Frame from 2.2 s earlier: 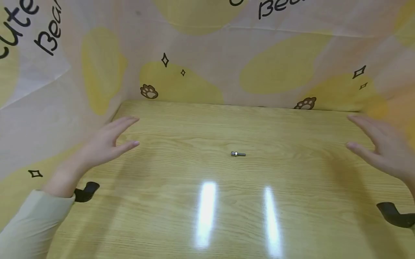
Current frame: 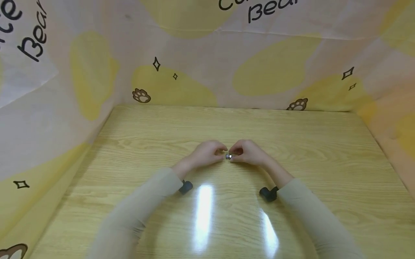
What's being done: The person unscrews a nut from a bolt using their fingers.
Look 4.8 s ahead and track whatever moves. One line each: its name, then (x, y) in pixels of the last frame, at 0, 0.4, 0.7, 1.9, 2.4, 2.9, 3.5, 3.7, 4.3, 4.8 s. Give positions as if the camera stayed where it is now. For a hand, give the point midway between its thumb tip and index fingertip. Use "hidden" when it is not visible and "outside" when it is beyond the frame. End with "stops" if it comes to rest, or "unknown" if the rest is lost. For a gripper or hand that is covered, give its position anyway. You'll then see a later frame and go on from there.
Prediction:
silver metal bolt: (232, 157) (232, 156) (231, 156) (232, 151) (231, 150) (228, 149) (232, 149) (228, 147) stops
silver hex nut: (230, 157) (230, 156) (230, 156) (231, 151) (230, 150) (228, 149) stops
right hand: (227, 158) (226, 159) (226, 159) (230, 150) (229, 148) (227, 147) (226, 145) (226, 146) (225, 143) (225, 143)

